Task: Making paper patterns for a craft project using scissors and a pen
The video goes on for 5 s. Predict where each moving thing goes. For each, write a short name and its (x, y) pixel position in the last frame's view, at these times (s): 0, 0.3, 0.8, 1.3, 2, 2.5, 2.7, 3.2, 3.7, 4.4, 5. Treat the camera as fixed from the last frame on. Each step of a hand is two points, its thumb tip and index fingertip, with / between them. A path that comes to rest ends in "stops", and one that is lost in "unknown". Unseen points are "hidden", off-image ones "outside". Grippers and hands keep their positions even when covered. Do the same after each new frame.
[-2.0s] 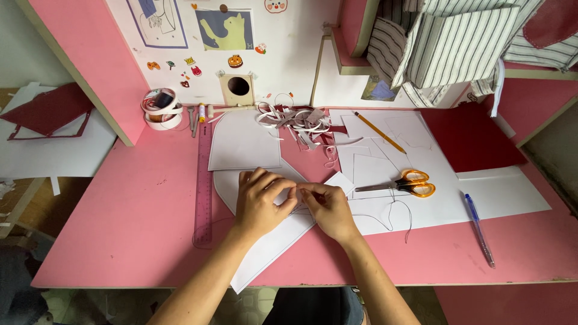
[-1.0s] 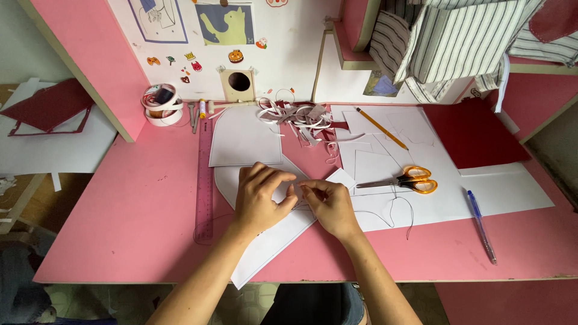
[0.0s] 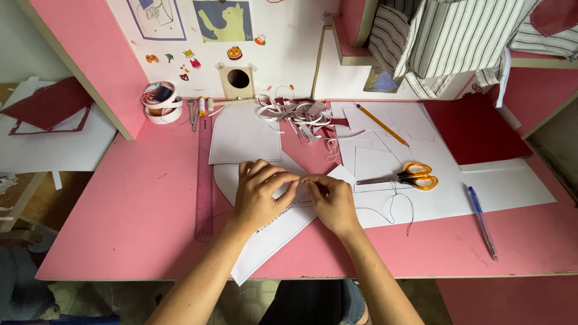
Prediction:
left hand: (295, 181)/(297, 179) (289, 175)/(289, 175) (295, 185)/(295, 179) (285, 174)/(286, 172) (293, 179)/(296, 176) (294, 185)/(294, 183) (294, 183)/(296, 181) (293, 181)/(295, 180) (294, 184)/(294, 183) (299, 185)/(297, 181) (290, 178)/(290, 178)
right hand: (309, 181)/(302, 182) (304, 179)/(294, 181) (307, 181)/(300, 180) (303, 187)/(294, 181) (298, 186)/(294, 180) (299, 184)/(296, 183) (299, 185)/(295, 184) (299, 185)/(294, 183) (302, 183)/(298, 181) (303, 180)/(299, 182) (298, 186)/(296, 181)

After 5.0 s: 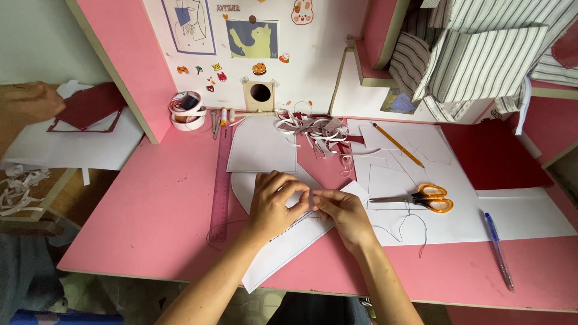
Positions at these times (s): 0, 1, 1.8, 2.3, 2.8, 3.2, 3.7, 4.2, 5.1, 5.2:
dark sewing thread: (312, 213) (311, 212) (320, 211) (325, 213) (326, 215) (326, 214) (312, 214) stops
left hand: (306, 190)/(307, 190) (306, 188)/(312, 183) (322, 206)/(318, 209) (322, 210)/(322, 212) (323, 212)/(319, 214) (323, 212)/(319, 213) (309, 193)/(314, 189) (306, 193)/(308, 191) (307, 194)/(312, 188) (311, 195)/(316, 187)

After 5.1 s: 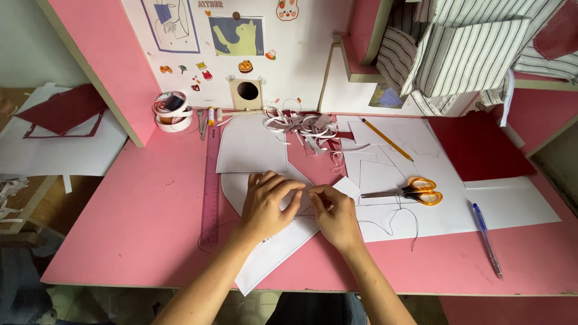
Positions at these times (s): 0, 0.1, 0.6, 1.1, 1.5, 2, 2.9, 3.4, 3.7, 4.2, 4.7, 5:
orange-handled scissors: (405, 191) (405, 191) (405, 191) (405, 191) (405, 191) (405, 191) (410, 193) (458, 178) (442, 169) (332, 207) stops
right hand: (312, 194)/(305, 195) (309, 195)/(305, 194) (312, 195)/(306, 196) (307, 195)/(300, 197) (307, 195)/(301, 199) (310, 194)/(306, 197) (430, 192)/(412, 176) (481, 193)/(467, 176) (454, 183)/(454, 157) (344, 232)/(338, 200) (346, 228)/(337, 201) (347, 227)/(337, 202)

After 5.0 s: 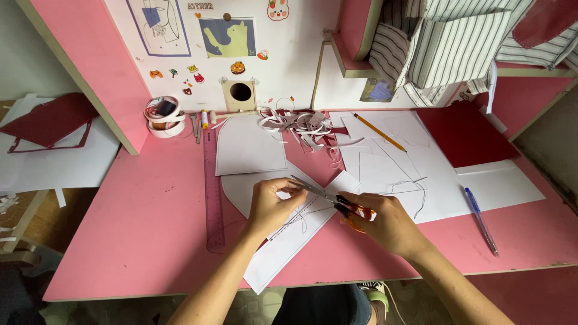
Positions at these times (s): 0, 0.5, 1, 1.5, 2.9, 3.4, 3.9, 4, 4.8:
orange-handled scissors: (337, 200) (337, 202) (365, 190) (397, 188) (360, 157) stops
left hand: (309, 192)/(306, 189) (310, 193)/(306, 191) (308, 194)/(306, 189) (307, 194)/(309, 191) (300, 185)/(298, 181) (298, 183)/(296, 179) (297, 182)/(296, 176) (297, 181)/(296, 177) (302, 185)/(303, 178)
right hand: (351, 218)/(339, 195) (352, 218)/(341, 197) (368, 206)/(362, 183) (392, 208)/(403, 183) unknown

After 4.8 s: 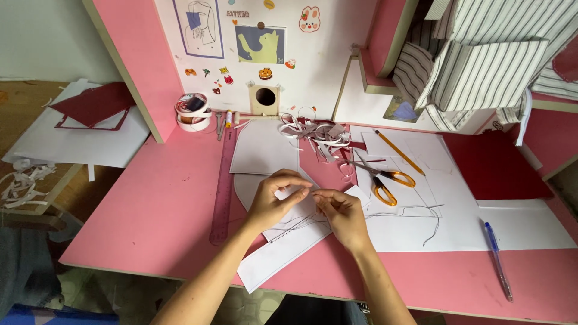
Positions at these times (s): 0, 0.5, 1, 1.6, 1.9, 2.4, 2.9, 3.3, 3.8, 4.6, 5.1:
dark sewing thread: (312, 217) (309, 221) (309, 218) (307, 219) (308, 219) (291, 229) (290, 228) (294, 223) (296, 227) (346, 281) (354, 258)
left hand: (310, 192)/(312, 185) (307, 196)/(310, 192) (304, 195)/(302, 194) (309, 198)/(309, 191) (306, 197)/(303, 196) (237, 125)/(233, 124) (229, 147)/(222, 123) (260, 182)/(267, 158) (270, 198)/(279, 178) (385, 235)/(387, 232) (352, 252)/(354, 255)
right hand: (315, 198)/(310, 195) (318, 200)/(311, 196) (317, 201)/(309, 198) (317, 200)/(311, 200) (320, 204)/(313, 201) (448, 211)/(445, 208) (445, 207)/(446, 211) (445, 209)/(438, 202) (449, 210)/(436, 196) (421, 247)/(425, 240) (421, 206)/(404, 216)

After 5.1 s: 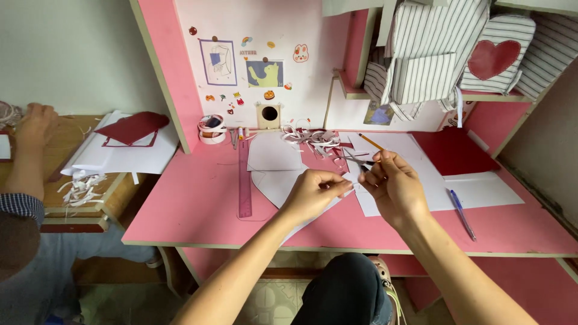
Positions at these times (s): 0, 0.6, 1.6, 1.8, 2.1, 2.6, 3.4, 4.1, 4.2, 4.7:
dark sewing thread: (348, 194) (307, 185) (345, 189) (364, 199) (360, 196) (363, 196) (359, 198) (349, 191) stops
left hand: (346, 188)/(347, 192) (160, 194)/(163, 197) (334, 155)/(334, 143) (367, 158)/(364, 151) (357, 155)/(358, 154) (358, 157)/(357, 155) (345, 159)/(344, 161) (331, 159)/(330, 156) (332, 154)/(331, 153) (343, 171)/(344, 176)
right hand: (385, 155)/(375, 161) (487, 144)/(473, 152) (386, 145)/(380, 144) (373, 143)/(365, 145) (372, 141)/(366, 144) (362, 142)/(356, 143) (358, 140)/(352, 141) (350, 143)/(344, 141) (349, 144)/(342, 144) (346, 150)/(341, 149)

